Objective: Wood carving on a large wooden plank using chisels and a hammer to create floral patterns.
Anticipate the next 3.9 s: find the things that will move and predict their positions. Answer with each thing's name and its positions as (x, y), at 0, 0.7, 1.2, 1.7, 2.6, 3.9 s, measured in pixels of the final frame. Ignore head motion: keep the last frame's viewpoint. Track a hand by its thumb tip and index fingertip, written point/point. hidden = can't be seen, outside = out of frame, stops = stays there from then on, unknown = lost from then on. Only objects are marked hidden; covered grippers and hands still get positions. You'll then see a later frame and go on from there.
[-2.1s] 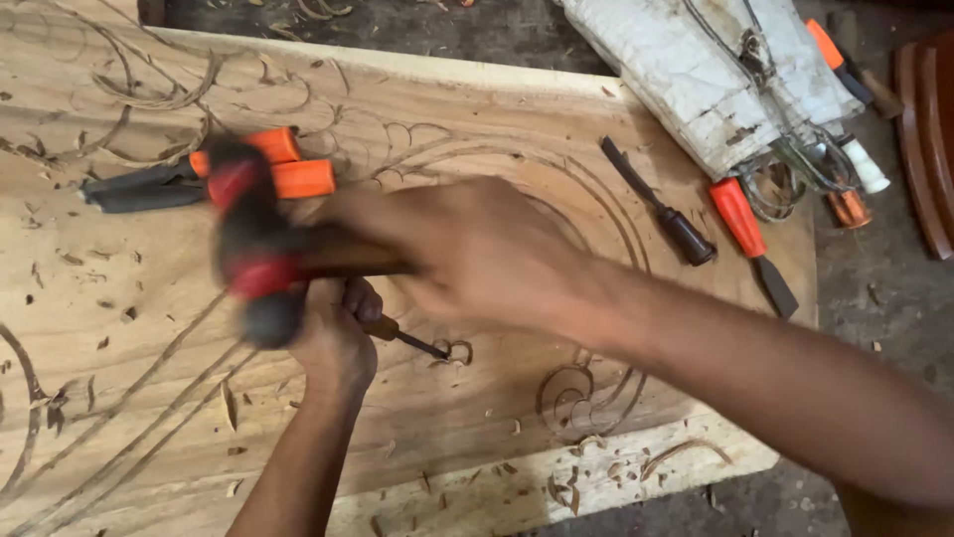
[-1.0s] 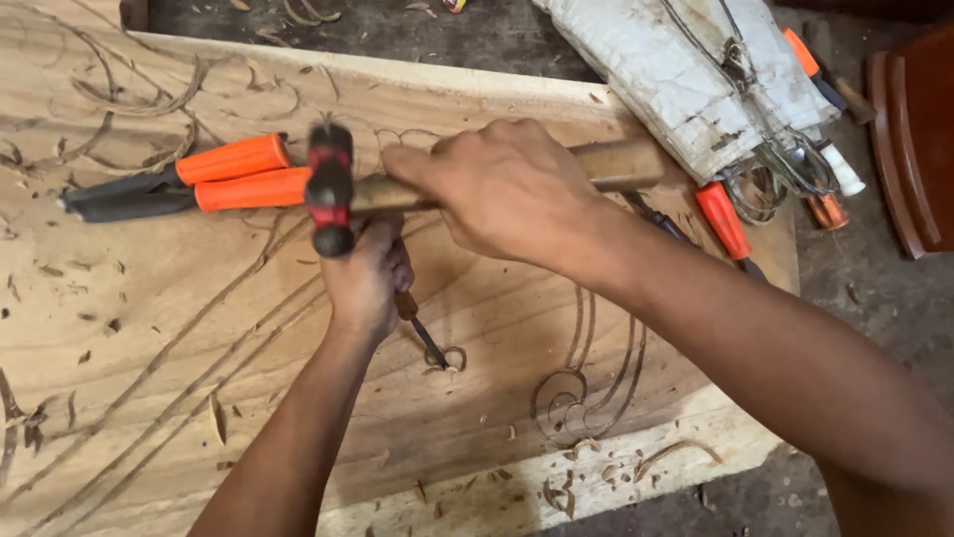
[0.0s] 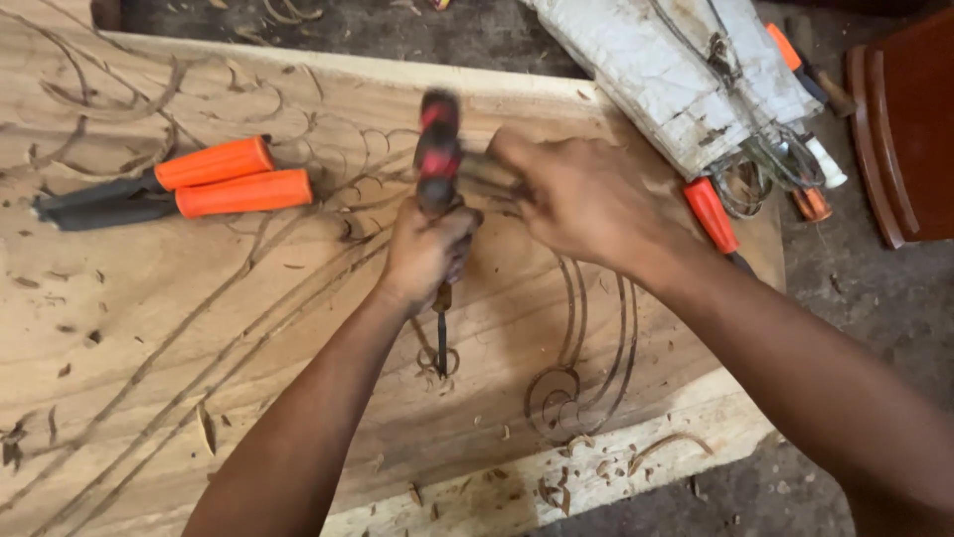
red and black ball-peen hammer with wooden handle: (492, 176) (636, 185) (616, 266) (730, 290) (715, 347) (668, 491)
narrow chisel with wooden handle: (443, 291) (484, 294) (512, 307) (536, 320) (576, 350) (552, 437)
left hand: (473, 213)/(466, 220) (537, 238)/(538, 242) (582, 260)/(586, 266) (617, 299)/(609, 302) (626, 352)/(614, 340) (598, 472)/(605, 452)
right hand: (536, 187)/(515, 178) (616, 210)/(621, 178) (638, 298)/(633, 277) (690, 295)/(707, 285) (686, 354)/(699, 338) (636, 485)/(647, 466)

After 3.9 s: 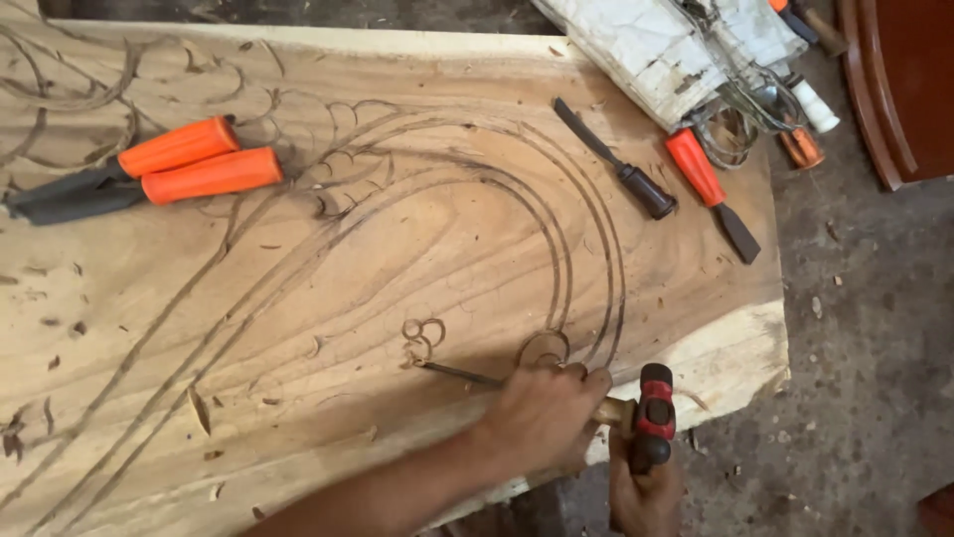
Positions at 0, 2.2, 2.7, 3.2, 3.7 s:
red and black ball-peen hammer with wooden handle: (650, 440) (630, 507) (567, 453) (545, 420) (603, 410)
narrow chisel with wooden handle: (529, 394) (495, 447) (394, 474) (306, 388) hidden
left hand: (575, 424)/(583, 404) (515, 504)/(517, 489) (449, 486)/(473, 480) (380, 369)/(384, 338) (333, 349)/(316, 300)
right hand: (617, 436)/(628, 416) (596, 486)/(606, 478) (574, 457)/(578, 432) (538, 423)/(545, 394) (716, 251)/(739, 216)

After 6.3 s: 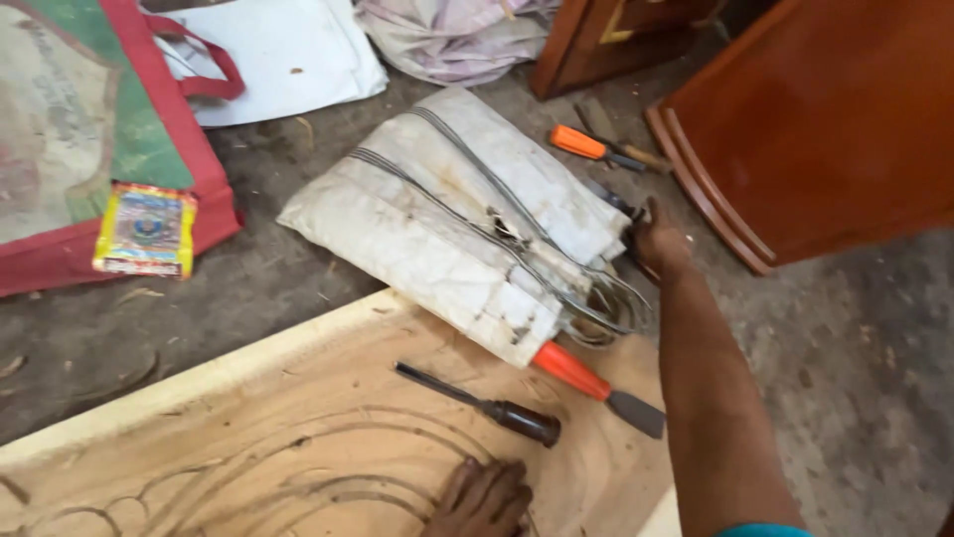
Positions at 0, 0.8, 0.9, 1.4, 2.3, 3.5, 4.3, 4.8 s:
wide chisel with white handle: (626, 209) (708, 224) (737, 287) outside outside (475, 527) stops
left hand: (520, 519)/(521, 488) outside/(525, 503) outside/(518, 505) outside outside outside outside outside
right hand: (631, 225)/(652, 197) (692, 264)/(698, 258) (716, 305)/(705, 304) outside outside outside outside outside

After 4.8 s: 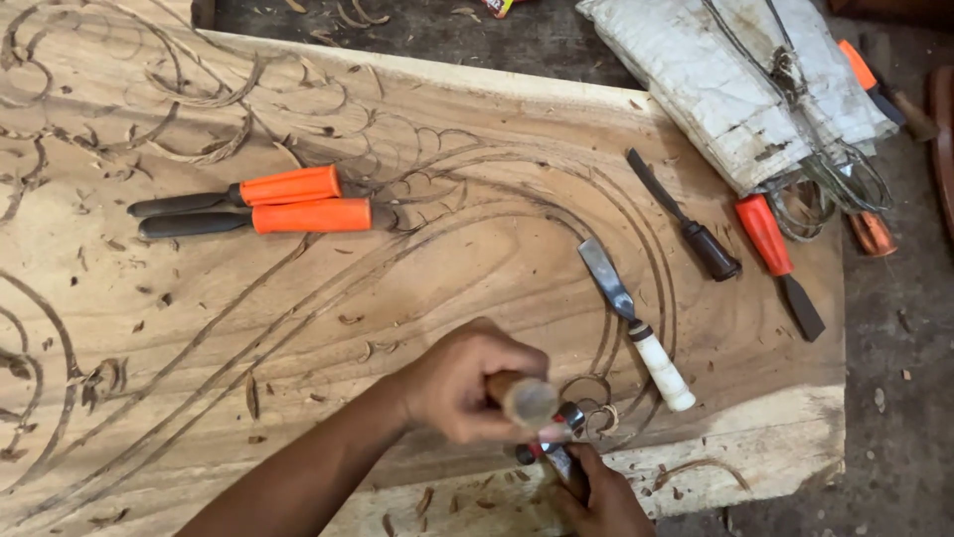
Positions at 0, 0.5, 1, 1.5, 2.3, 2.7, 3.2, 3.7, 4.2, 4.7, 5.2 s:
red and black ball-peen hammer with wooden handle: (566, 465) (724, 426) (688, 276) (656, 221) (526, 184) (500, 165) (422, 182) (332, 158) (271, 132) (270, 292) (157, 412)
narrow chisel with wooden handle: (499, 388) (548, 293) (540, 280) (518, 264) (455, 254) (429, 258) (399, 270) (357, 294) (340, 307) (339, 362) (310, 417)
left hand: (543, 400)/(530, 382) (601, 315)/(596, 304) (581, 286)/(555, 297) (559, 255)/(551, 268) (493, 214)/(489, 230) (456, 204)/(450, 224) (410, 204)/(410, 223) (343, 229)/(346, 236) (327, 262)/(324, 285) (286, 319)/(292, 338) (264, 379)/(267, 369)
right hand: (553, 491)/(564, 447) (667, 425)/(683, 403) (652, 288)/(661, 275) (619, 251)/(625, 233) (540, 200)/(550, 189) (522, 199)/(515, 187) (450, 180)/(433, 165) (388, 192)/(339, 156) (297, 190)/(268, 163) (291, 278)/(264, 277) (201, 376)/(149, 397)

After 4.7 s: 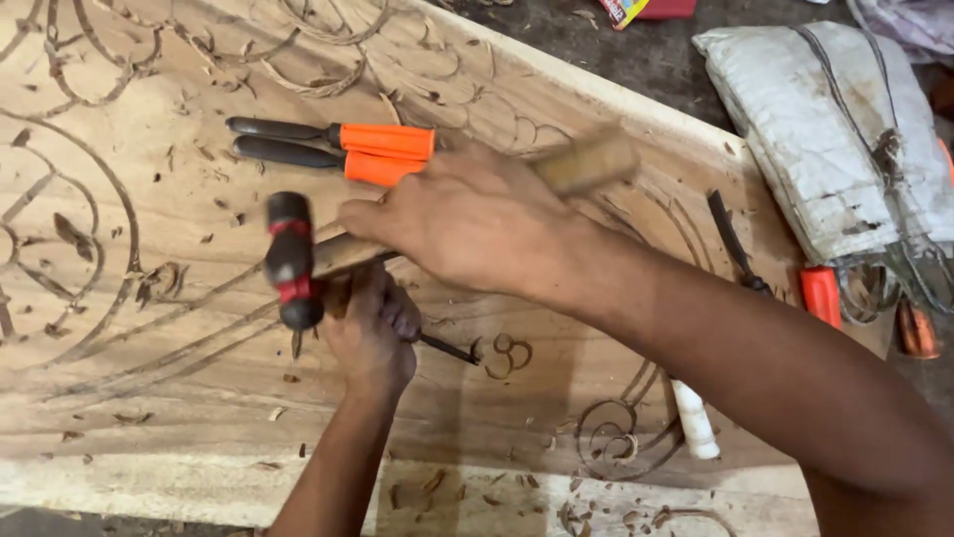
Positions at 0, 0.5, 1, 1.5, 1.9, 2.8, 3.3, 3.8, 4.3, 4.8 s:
red and black ball-peen hammer with wooden handle: (380, 239) (253, 314) (292, 333) (312, 362) (328, 339) (347, 371) (301, 358) (503, 306) (614, 454) (629, 455)
narrow chisel with wooden handle: (400, 325) (352, 370) (394, 380) (429, 390) (456, 397) (467, 402) (463, 413) (311, 412) (410, 394) (339, 360)
wide chisel with white handle: (681, 388) (681, 388) (681, 388) (681, 388) (681, 388) (681, 388) (681, 388) (681, 388) (681, 388) (699, 363)
left hand: (376, 269)/(378, 289) (333, 323)/(337, 314) (392, 321)/(385, 307) (457, 329)/(462, 320) (512, 362)/(522, 361) (900, 472)/(871, 494) (935, 476)/(907, 493) (353, 517)/(360, 500) (476, 381)/(484, 339) (418, 314)/(406, 273)
right hand: (405, 229)/(379, 222) (310, 303)/(260, 310) (301, 358)/(315, 340) (312, 459)/(279, 440) (269, 491)/(325, 466) (347, 522)/(382, 490) (362, 423)/(361, 411) (539, 347)/(530, 313) (562, 426)/(576, 399) (640, 350)/(675, 328)

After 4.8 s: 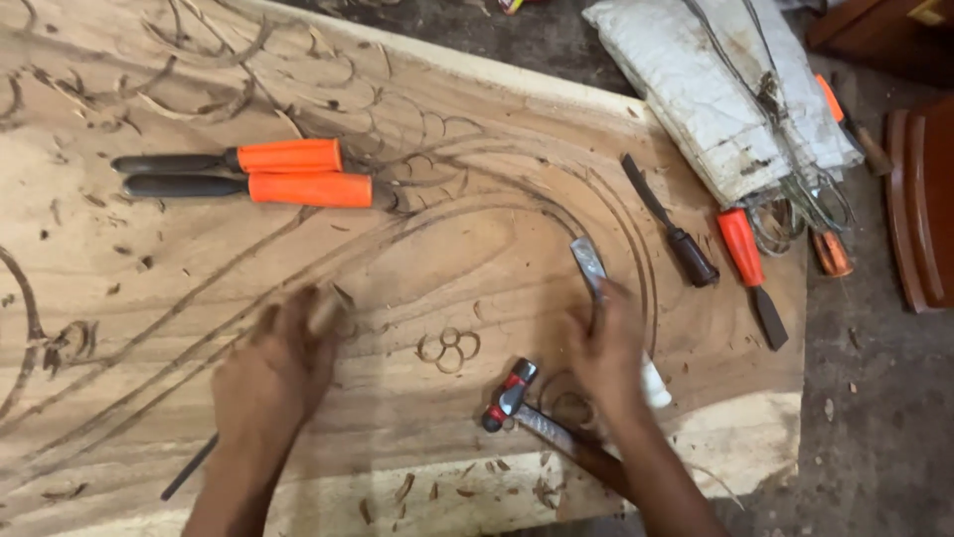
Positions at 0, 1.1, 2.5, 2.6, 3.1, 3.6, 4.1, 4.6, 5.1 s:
red and black ball-peen hammer with wooden handle: (552, 433) (552, 433) (552, 433) (552, 433) (552, 433) (587, 442) (585, 439) (569, 447) (566, 446)
narrow chisel with wooden handle: (261, 391) (397, 470) (336, 336) (329, 327) (396, 308) (638, 376) (611, 405) (599, 412) (599, 408)
wide chisel with white handle: (619, 321) (495, 423) (593, 335) (592, 326) (635, 328) stops
left hand: (339, 328)/(319, 289) (459, 460)/(445, 398) (367, 337)/(341, 283) (369, 326)/(341, 282) (444, 307)/(431, 286) (667, 423)/(669, 402) (644, 468)/(652, 444) (634, 484)/(634, 471) (636, 478)/(644, 464)
right hand: (563, 319)/(590, 293) (529, 473)/(517, 419) (592, 370)/(610, 333) (569, 362)/(581, 333) (519, 325)/(523, 303) (557, 479)/(575, 439) (552, 476)/(560, 452) (553, 487)/(556, 470) (548, 487)/(554, 471)

